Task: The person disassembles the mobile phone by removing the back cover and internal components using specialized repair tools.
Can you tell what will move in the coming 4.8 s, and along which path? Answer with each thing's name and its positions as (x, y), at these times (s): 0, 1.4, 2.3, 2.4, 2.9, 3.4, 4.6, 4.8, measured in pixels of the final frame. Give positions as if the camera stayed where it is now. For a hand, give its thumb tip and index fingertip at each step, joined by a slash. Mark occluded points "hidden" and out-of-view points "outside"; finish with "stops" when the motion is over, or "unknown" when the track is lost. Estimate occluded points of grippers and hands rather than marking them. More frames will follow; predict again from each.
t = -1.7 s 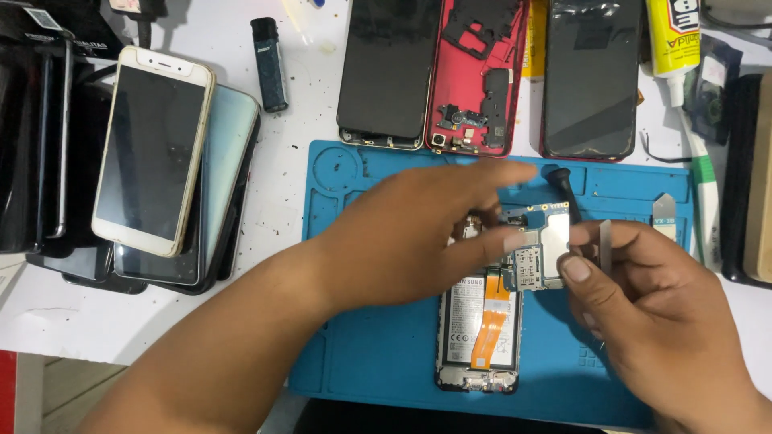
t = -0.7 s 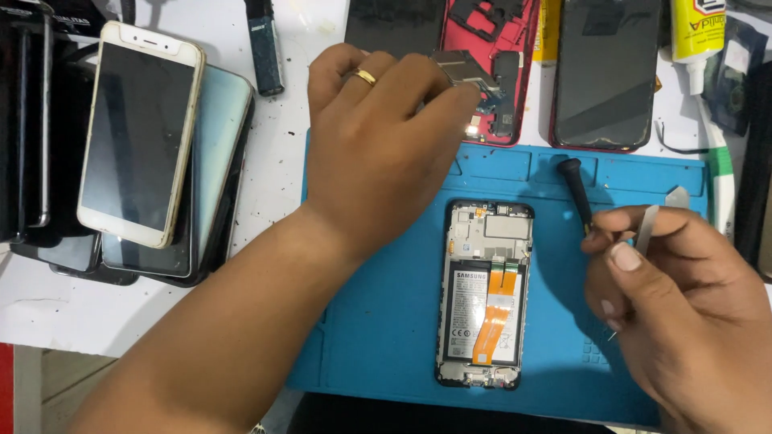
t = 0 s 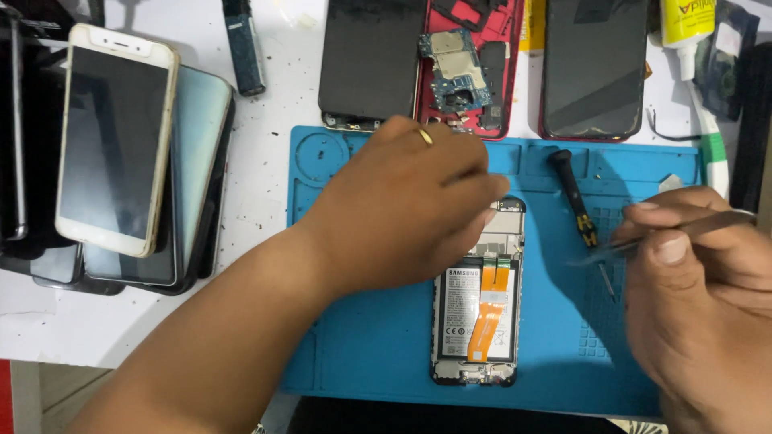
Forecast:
curved metal tweezers: (657, 239) (619, 221) (620, 218) (620, 219) (620, 215) (615, 226) (638, 227) (637, 232)
left hand: (483, 206)/(490, 193) (489, 212)/(484, 200) (489, 210)/(484, 202) (488, 212)/(486, 201) (490, 208)/(488, 200) (490, 211)/(486, 200) (465, 141)/(468, 143) (442, 130)/(459, 125)
right hand: (662, 227)/(641, 217) (606, 219)/(640, 211) (605, 209)/(638, 207) (602, 213)/(634, 208) (600, 208)/(629, 209) (590, 220)/(624, 216) (620, 219)/(646, 218) (614, 221)/(641, 218)

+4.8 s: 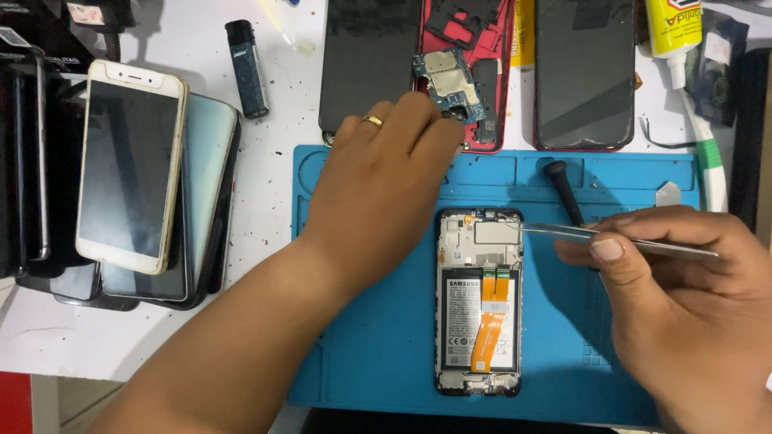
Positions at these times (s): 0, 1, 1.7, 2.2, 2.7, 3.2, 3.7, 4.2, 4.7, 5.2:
opened Samsung phone with battery: (479, 301) (483, 313) (465, 286) (465, 285) (477, 304) (525, 337) (571, 177) (515, 116) (397, 51) (393, 51)
curved metal tweezers: (625, 242) (632, 229) (632, 234) (623, 239) (662, 268) (638, 298) (608, 337) (586, 189) (494, 79) (453, 92)
left hand: (431, 147)/(446, 143) (423, 376)/(524, 290) (445, 340)/(442, 249) (437, 337)/(442, 246) (419, 325)/(458, 263) (495, 331)/(506, 283) (464, 166)/(441, 121) (430, 158)/(416, 130) (423, 161)/(414, 104) (406, 143)/(389, 108)
right hand: (602, 231)/(628, 229) (716, 222)/(680, 215) (722, 216)/(691, 196) (711, 216)/(678, 211) (692, 220)/(656, 240) (571, 295)/(492, 302) (708, 242)/(572, 182) (499, 197)/(573, 60) (434, 121)/outside (398, 105)/(457, 25)

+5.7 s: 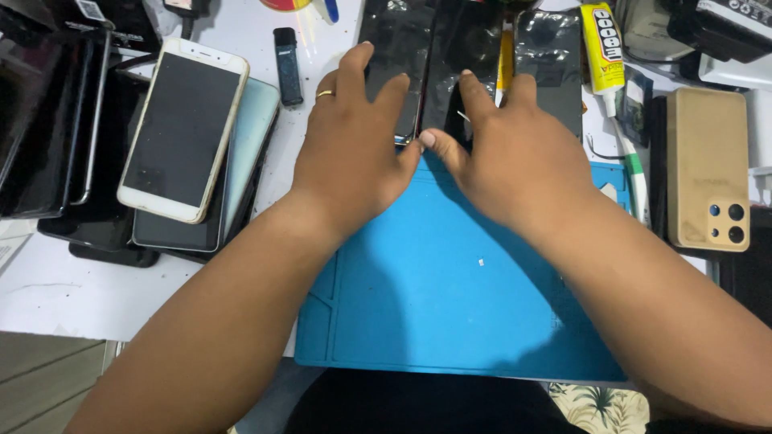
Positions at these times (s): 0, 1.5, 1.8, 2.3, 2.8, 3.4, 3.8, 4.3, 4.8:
curved metal tweezers: (463, 117) hidden hidden hidden hidden (506, 326) (508, 343) (510, 342) (505, 347)
tan phone case: (708, 169) (509, 224) (477, 236) (482, 193) (484, 203) (456, 187) (462, 194) stops
blue smartphone: (708, 169) (509, 224) (477, 237) (482, 194) (484, 203) (456, 187) (462, 195) stops
left hand: (419, 142)/(403, 79) (429, 76)/(462, 104) (494, 185)/(512, 218) (451, 209)/(489, 171) (475, 212)/(502, 175) (386, 115)/(485, 131) (388, 123)/(485, 133) (384, 126)/(484, 138) (386, 131)/(478, 136)
right hand: (428, 132)/(469, 75) (541, 302)/(593, 147) (526, 257)/(555, 148) (539, 214)/(559, 153) (521, 215)/(551, 147) (468, 293)/(463, 257) (470, 288)/(471, 261) (471, 295)/(470, 265) (460, 298)/(472, 260)

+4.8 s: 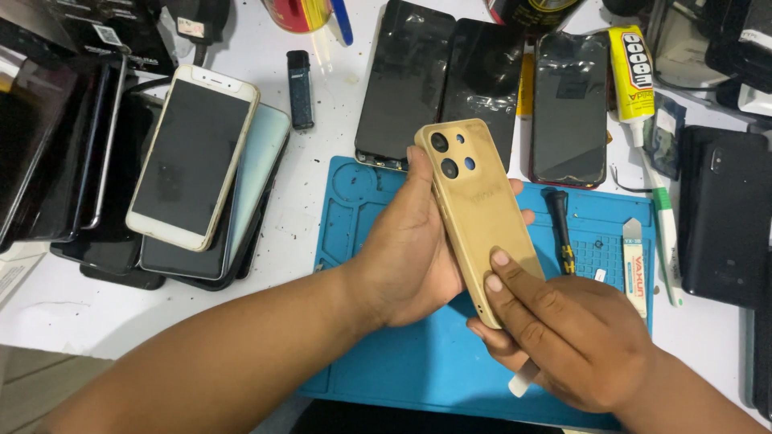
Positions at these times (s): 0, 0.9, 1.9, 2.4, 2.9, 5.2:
curved metal tweezers: (523, 379) (568, 377) (583, 343) (548, 379) hidden hidden
tan phone case: (481, 221) (472, 205) (486, 193) (496, 201) (471, 200) hidden
blue smartphone: (481, 221) (469, 204) (466, 199) (481, 224) (458, 216) (500, 276)
left hand: (407, 148)/(502, 154) (420, 158)/(405, 93) (515, 212)/(402, 107) (530, 280)/(427, 107) (497, 259)/(487, 162) (528, 234)/(532, 227)
right hand: (477, 322)/(492, 284) (536, 318)/(528, 265) (576, 300)/(550, 244) (560, 310)/(553, 261) (538, 310)/(532, 243) unknown

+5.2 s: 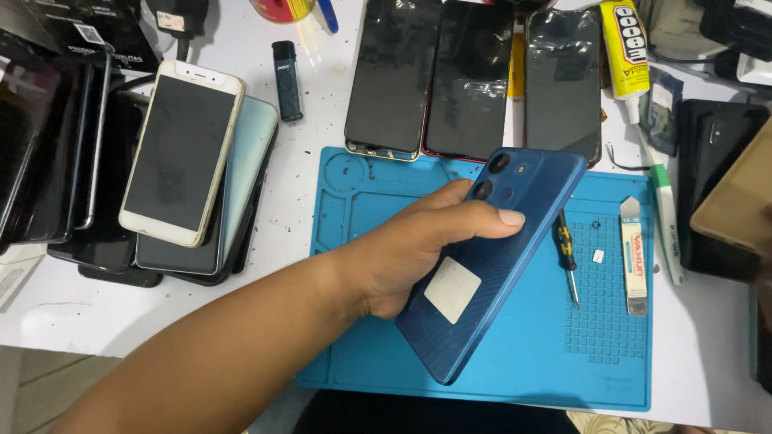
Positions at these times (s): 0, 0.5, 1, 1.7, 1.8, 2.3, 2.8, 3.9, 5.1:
tan phone case: hidden (741, 196) (732, 182) stops
blue smartphone: (489, 263) (510, 251) (506, 243) (528, 219) (541, 215) (536, 203) (552, 185) (493, 195) (487, 193)
flat Yaxun pry tool: (633, 256) (633, 256) (633, 256) (633, 256) (633, 256) (633, 256) (633, 256) (633, 256) (638, 231)
left hand: (513, 219)/(522, 212) (530, 233)/(536, 202) (507, 190)/(534, 192) (492, 157)/(524, 182) (467, 129)/(542, 154) (499, 158)/(508, 190) (439, 122)/(521, 167) (485, 167)/(506, 152) (484, 168)/(500, 148)

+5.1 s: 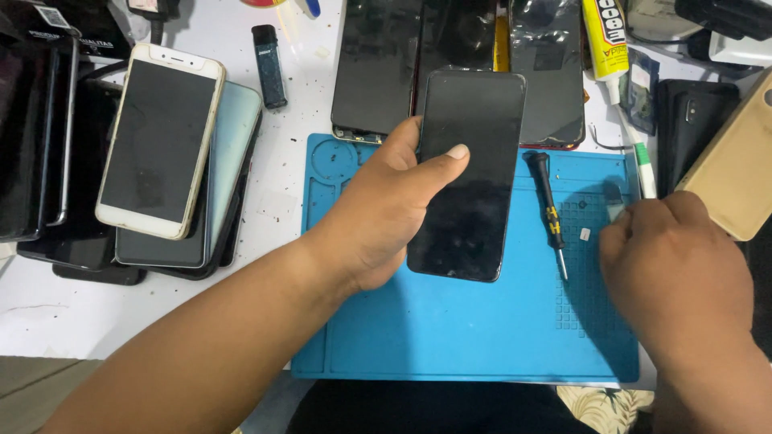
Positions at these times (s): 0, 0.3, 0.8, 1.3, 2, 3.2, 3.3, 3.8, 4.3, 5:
blue smartphone: (467, 176) (461, 177) (468, 166) (466, 164) (453, 146) (456, 154) (460, 153) (458, 165) (462, 153) (469, 160)
flat Yaxun pry tool: (614, 203) (651, 244) (622, 133) (594, 156) (598, 186) (589, 165) (593, 171) (570, 130) (550, 199) (533, 205)
left hand: (463, 150)/(479, 131) (484, 155)/(474, 131) (493, 138)/(476, 131) (492, 152)/(468, 129) (490, 145)/(447, 105) (490, 145)/(449, 117) (494, 147)/(455, 115) (482, 143)/(466, 134) (481, 160)/(439, 101) (485, 161)/(452, 105)
right hand: (635, 221)/(644, 236) (679, 231)/(691, 210) (596, 244)/(587, 228) (564, 248)/(568, 229) (539, 248)/(562, 240) (548, 240)/(543, 234) (546, 242)/(543, 233) (564, 222)/(549, 224) (508, 242)/(506, 253) (515, 247)/(520, 262)

